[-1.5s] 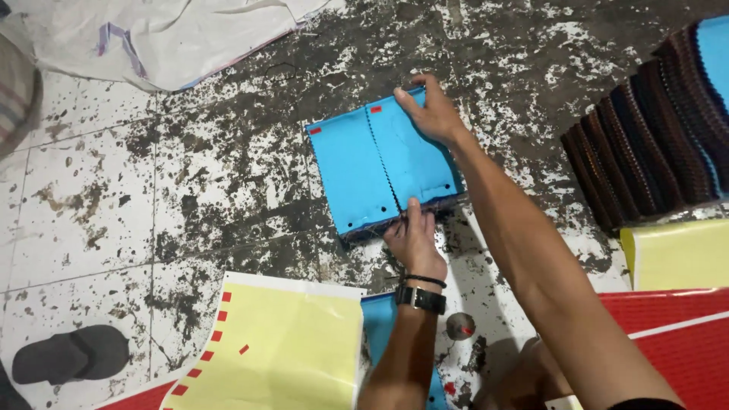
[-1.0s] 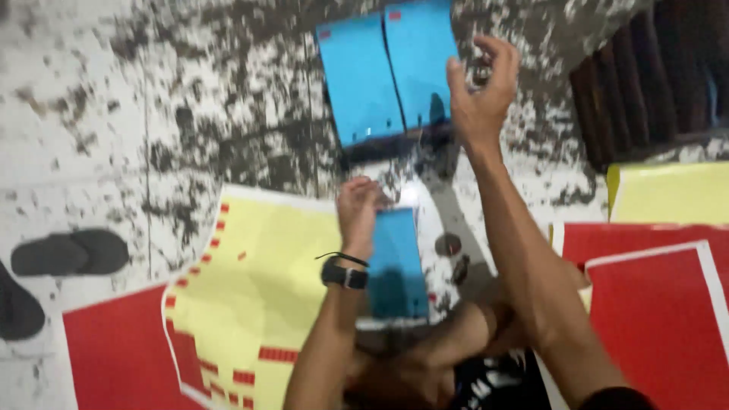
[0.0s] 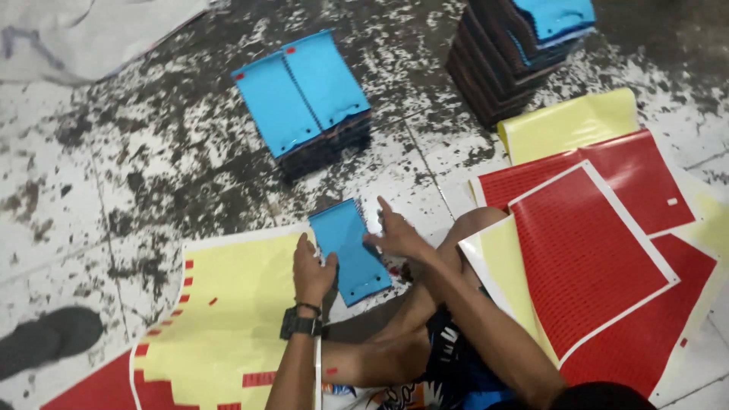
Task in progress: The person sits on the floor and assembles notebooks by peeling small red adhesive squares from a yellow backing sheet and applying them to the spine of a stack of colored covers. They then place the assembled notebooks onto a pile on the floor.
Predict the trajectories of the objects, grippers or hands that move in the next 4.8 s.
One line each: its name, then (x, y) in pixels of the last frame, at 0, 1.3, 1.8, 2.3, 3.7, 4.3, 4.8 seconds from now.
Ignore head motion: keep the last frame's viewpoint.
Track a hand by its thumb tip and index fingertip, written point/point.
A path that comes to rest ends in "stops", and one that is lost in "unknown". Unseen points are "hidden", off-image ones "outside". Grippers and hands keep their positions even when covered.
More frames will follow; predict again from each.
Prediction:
blue-topped fabric swatch bundle: (555, 16) (491, 19) (497, 18) (494, 17) (512, 2) (514, 24) (398, 172)
left hand: (332, 256)/(303, 236) outside outside outside outside/(521, 16) (534, 35)/(477, 31) (399, 229)/(367, 205)
right hand: (362, 240)/(379, 199) (569, 6)/(557, 28) outside/(553, 27) (569, 9)/(588, 39) outside/(550, 31) outside (379, 95)/(382, 115)

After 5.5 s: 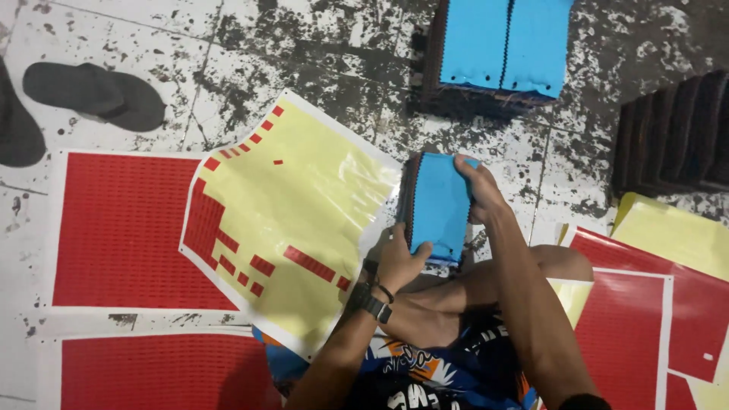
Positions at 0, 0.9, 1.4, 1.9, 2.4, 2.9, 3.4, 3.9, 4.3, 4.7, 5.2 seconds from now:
blue-topped fabric swatch bundle: outside outside outside outside outside outside outside outside outside (536, 199) (450, 206)
left hand: (429, 242)/(401, 224) (413, 184)/(413, 183) (515, 182)/(526, 168) outside/(704, 155) outside/(716, 147) outside outside outside outside/(727, 158) (488, 238)/(479, 217) (429, 244)/(410, 224)
right hand: (456, 158)/(459, 160) (470, 171)/(460, 180) (695, 153)/(714, 149) outside outside outside outside outside outside (557, 144)/(563, 150) (455, 158)/(458, 152)

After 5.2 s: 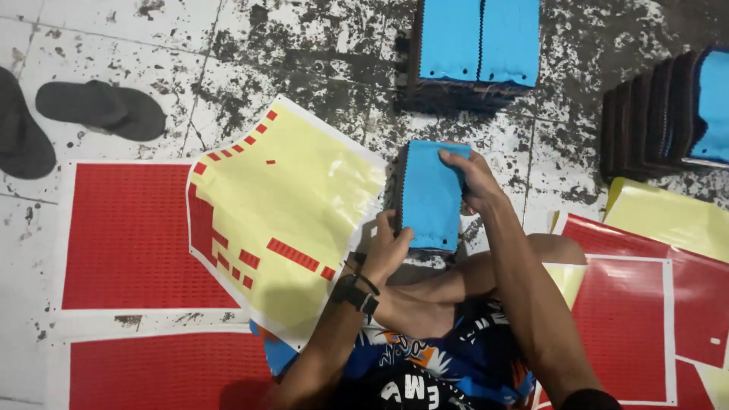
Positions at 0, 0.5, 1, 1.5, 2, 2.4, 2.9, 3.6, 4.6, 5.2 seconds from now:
blue-topped fabric swatch bundle: (713, 108) (713, 108) (713, 108) (713, 108) (720, 114) (726, 116) outside (711, 144) (435, 206) (435, 196)
left hand: (415, 232)/(398, 216) (398, 176)/(394, 156) (425, 155)/(426, 143) (544, 192)/(552, 188) (706, 167)/(666, 153) (705, 150)/(671, 138) (714, 129)/(677, 119) (686, 189)/(654, 150) (421, 257)/(411, 236) (401, 225)/(397, 217)
right hand: (436, 150)/(440, 145) (477, 166)/(478, 158) (463, 184)/(461, 169) (723, 153)/outside (725, 98)/(717, 119) outside/(727, 137) outside/(726, 130) outside/(726, 103) (452, 147)/(445, 160) (451, 135)/(449, 149)

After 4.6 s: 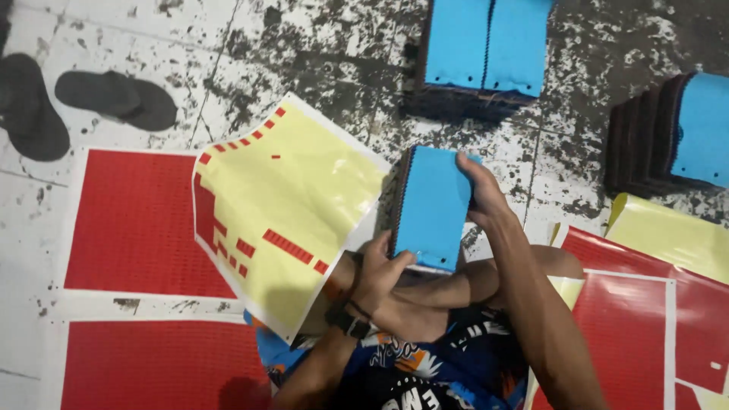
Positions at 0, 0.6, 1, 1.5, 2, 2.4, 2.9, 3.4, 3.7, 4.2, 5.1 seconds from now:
blue-topped fabric swatch bundle: (434, 207) (434, 197) (434, 199) (424, 207) (420, 184) stops
blue-topped fabric swatch bundle: (703, 129) (703, 129) (703, 129) (703, 129) (703, 129) (671, 142) (693, 141) (703, 140) (711, 137) (708, 133) (694, 166)
left hand: (417, 257)/(409, 236) (398, 223)/(395, 216) (413, 199)/(400, 175) (400, 186)/(401, 161) (486, 186)/(484, 172) (638, 200)/(613, 186) (682, 178)/(652, 173) (683, 170)/(672, 173) (724, 164)/(675, 156) (702, 158)/(654, 144) (690, 187)/(647, 156)
right hand: (452, 148)/(446, 161) (452, 136)/(451, 151) (482, 150)/(475, 149) (465, 171)/(457, 173) (612, 152)/(624, 146) (724, 119)/outside (722, 96)/(722, 95) (720, 102)/outside outside outside outside/(684, 148)

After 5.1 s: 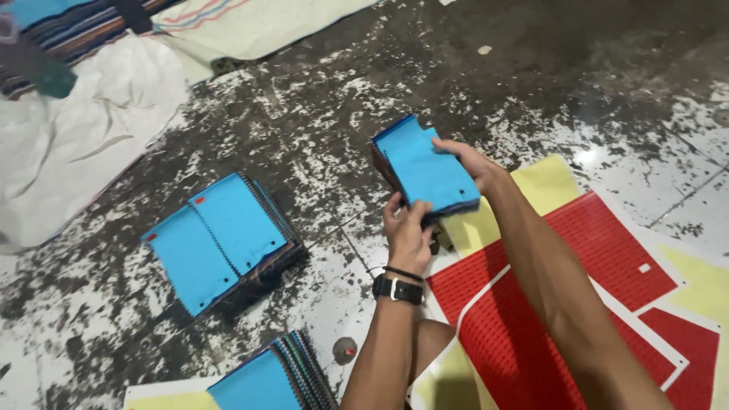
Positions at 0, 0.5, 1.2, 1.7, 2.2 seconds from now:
blue-topped fabric swatch bundle: (431, 173) (404, 230) outside outside (270, 403)
left hand: (432, 202)/(398, 195) (403, 295)/(360, 257) outside outside outside
right hand: (426, 138)/(421, 159) (380, 173)/(388, 168) (234, 366)/(245, 341) (241, 349)/(251, 324) (233, 352)/(250, 328)

